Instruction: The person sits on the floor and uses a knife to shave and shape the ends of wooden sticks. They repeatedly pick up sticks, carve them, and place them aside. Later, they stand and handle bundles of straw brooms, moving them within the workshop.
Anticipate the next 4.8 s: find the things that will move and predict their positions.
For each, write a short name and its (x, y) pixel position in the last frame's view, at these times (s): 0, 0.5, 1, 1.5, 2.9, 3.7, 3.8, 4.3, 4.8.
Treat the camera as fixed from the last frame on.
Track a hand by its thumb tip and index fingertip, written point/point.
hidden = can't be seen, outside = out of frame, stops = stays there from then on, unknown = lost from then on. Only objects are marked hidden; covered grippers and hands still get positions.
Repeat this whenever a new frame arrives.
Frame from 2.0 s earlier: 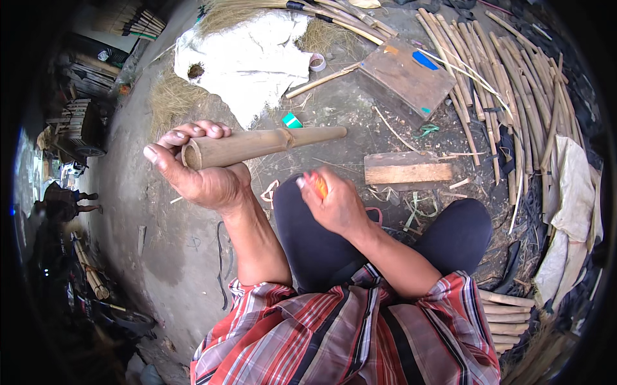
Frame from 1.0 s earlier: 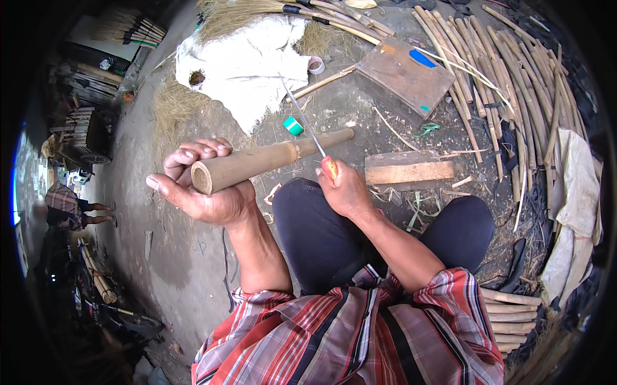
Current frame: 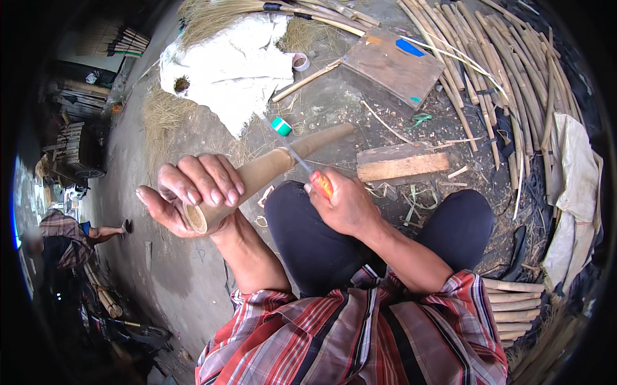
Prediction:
knife with orange handle: (299, 161) (368, 153) (397, 160) stops
thick pale bamboo stick: (272, 166) (243, 160) (426, 129) (502, 310) hidden hidden hidden hidden hidden
dark gray-brown bamboo stick: hidden hidden hidden hidden (497, 126) (418, 91) (431, 97) (422, 77) (310, 93)
knotted pale bamboo strips: (463, 58) (463, 58) (463, 58) (463, 58) (463, 58) (360, 51) (338, 50) (145, 228) (185, 259)
black cloth strip: (503, 132) (503, 132) (503, 132) (503, 132) (501, 136) (487, 174) (489, 170) (477, 164) (440, 140)
left hand: (135, 193)/(191, 202) (100, 227)/(124, 204) (129, 195)/(147, 202) (271, 89)/(293, 86) (354, 90)/(364, 108) (300, 36)/(301, 33) (254, 47)/(260, 40) (171, 122)/(199, 122) (205, 47)/(225, 47)
right hand: (312, 191)/(322, 186) (368, 172)/(380, 166) (466, 115)/(426, 90) (523, 299)/(520, 304) (493, 173)/(499, 175) (499, 203)/(505, 196) (506, 200)/(512, 192) (495, 194)/(498, 185) (411, 168)/(412, 135)

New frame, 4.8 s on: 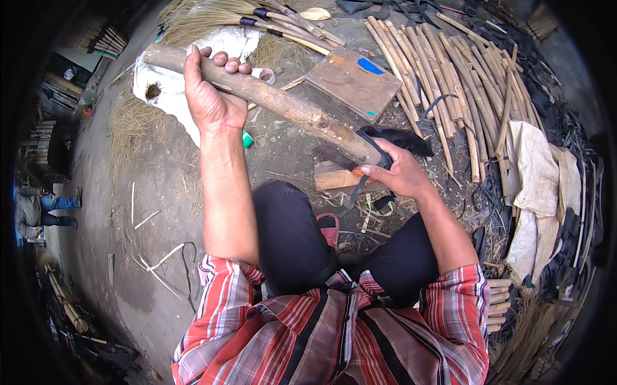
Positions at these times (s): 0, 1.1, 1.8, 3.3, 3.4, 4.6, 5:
knife with orange handle: (347, 164) (347, 161) (293, 133) (321, 119) (320, 109) (323, 166) (287, 141)
dark gray-brown bamboo stick: (278, 101) (214, 146) (235, 119) (226, 125) (227, 125) (233, 129) (235, 136)
black cloth strip: (390, 142) (474, 145) stops
left hand: (194, 51)/(210, 54) (123, 150)/(145, 144) (161, 80)/(190, 75) (146, 104)/(180, 96) (144, 107)/(178, 96) (170, 92)/(185, 97) (168, 112)/(186, 120)
right hand: (365, 171)/(366, 142) (349, 170)/(357, 169) (299, 158)/(306, 167) (321, 172)/(323, 179) (319, 171)/(321, 176) (314, 183)/(323, 189) (296, 171)/(307, 177)

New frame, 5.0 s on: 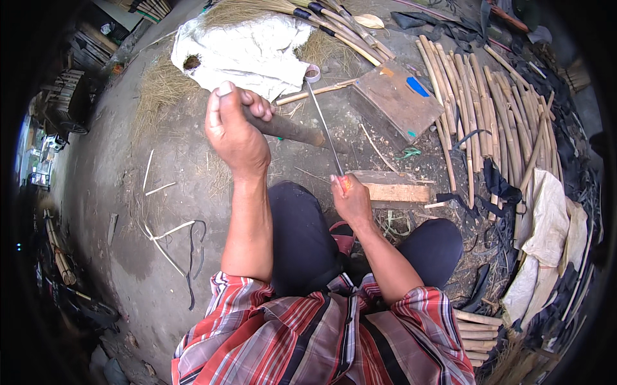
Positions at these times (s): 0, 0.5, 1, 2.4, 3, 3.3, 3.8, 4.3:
knife with orange handle: (330, 144) (348, 161) (348, 151) (324, 150) (335, 163) (301, 152) (318, 149) (324, 153)
dark gray-brown bamboo stick: (294, 132) (293, 135) (288, 134) (287, 157) (293, 159) (297, 161) (303, 166) (307, 169)
left hand: (225, 88)/(243, 102) (223, 92)/(246, 106) (205, 96)/(228, 104) (177, 151)/(196, 155) (164, 152)/(199, 155) (158, 174)/(208, 165) (157, 177)/(207, 165) (158, 170)/(210, 169)
right hand: (334, 177)/(342, 184) (345, 183)/(352, 188) (340, 180)/(344, 189) (316, 177)/(321, 180) (324, 180)/(328, 181) (319, 183)/(325, 183) (322, 182)/(329, 184) (332, 181)/(338, 184)

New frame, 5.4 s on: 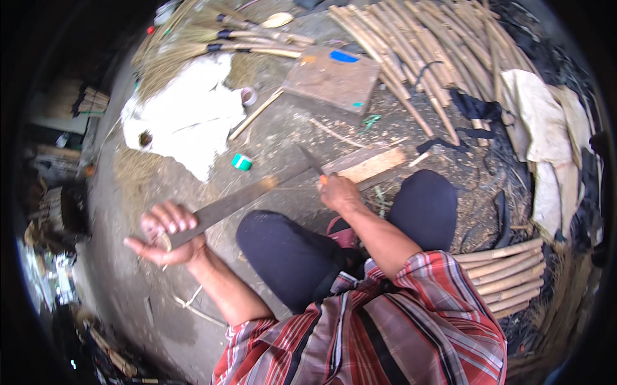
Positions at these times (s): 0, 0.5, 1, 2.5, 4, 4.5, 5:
knife with orange handle: (314, 166) (332, 164) (350, 162) stops
dark gray-brown bamboo stick: (251, 193) (274, 174) (503, 244) hidden (481, 288) hidden hidden
slender pale bamboo stick: hidden hidden hidden (419, 67) (510, 287) (510, 240) (500, 228)
left hand: (124, 245)/(159, 233) (79, 295)/(91, 292) (198, 116)/(220, 102) (278, 112)/(293, 119) (273, 106)/(289, 105) (276, 111)/(291, 113) (298, 108)/(308, 118)
right hand: (322, 188)/(330, 185) (333, 152)/(329, 110) (496, 239)/(496, 245) (428, 90)/(439, 90) (465, 307)/(464, 312) (471, 247)/(479, 245) (471, 133)/(480, 127)

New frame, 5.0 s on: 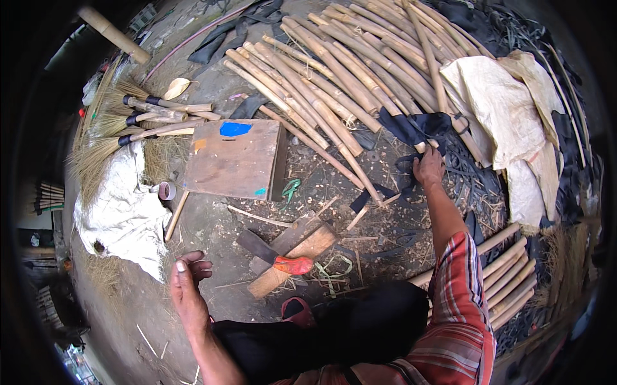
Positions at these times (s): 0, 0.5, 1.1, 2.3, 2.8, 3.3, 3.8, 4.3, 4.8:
knife with orange handle: (273, 257) (273, 257) hidden (199, 303) (184, 328) (186, 309) (180, 307) (178, 321) (211, 297)
yellow-brown bamboo stick: (323, 98) (320, 107) (279, 219) (159, 342) (167, 367) (165, 364) (166, 369) (170, 369) (165, 381)
left hand: (178, 262)/(198, 256) (200, 259)/(216, 253) (254, 295)/(228, 270) (121, 380)/(114, 371) outside outside outside outside outside
right hand: (416, 158)/(427, 145) (346, 156)/(350, 151) (259, 272)/(268, 285) (239, 327)/(247, 319) (209, 339)/(218, 331) (214, 330)/(223, 323) (219, 329)/(229, 323) (215, 339)/(225, 334) (240, 320)/(251, 314)

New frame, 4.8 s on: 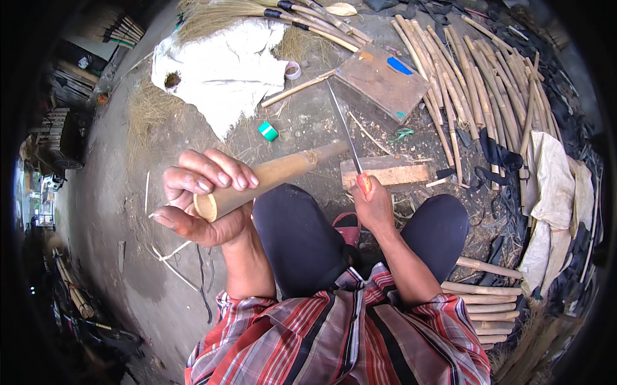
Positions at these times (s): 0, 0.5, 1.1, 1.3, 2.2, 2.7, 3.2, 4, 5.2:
knife with orange handle: (350, 144) (309, 138) (302, 118) (309, 137) (307, 144) (336, 150) (361, 150) (372, 166) (372, 166)
yellow-brown bamboo stick: (280, 171) (270, 160) (274, 161) (270, 166) (284, 169) (291, 164) (291, 161) (490, 277) hidden
left hand: (153, 216)/(209, 189) (150, 166)/(215, 158) (152, 177)/(209, 159) (155, 167)/(205, 160) (144, 200)/(205, 175) (139, 186)/(202, 162) (125, 189)/(156, 163) (254, 71)/(270, 69) (355, 97)/(357, 106)
right hand: (350, 182)/(358, 185) (323, 187)/(336, 188) (328, 184)/(337, 185) (322, 183)/(335, 185) (325, 189)/(334, 191) (336, 184)/(344, 189) (360, 176)/(372, 165) (482, 268)/(478, 274) (470, 126)/(480, 122)

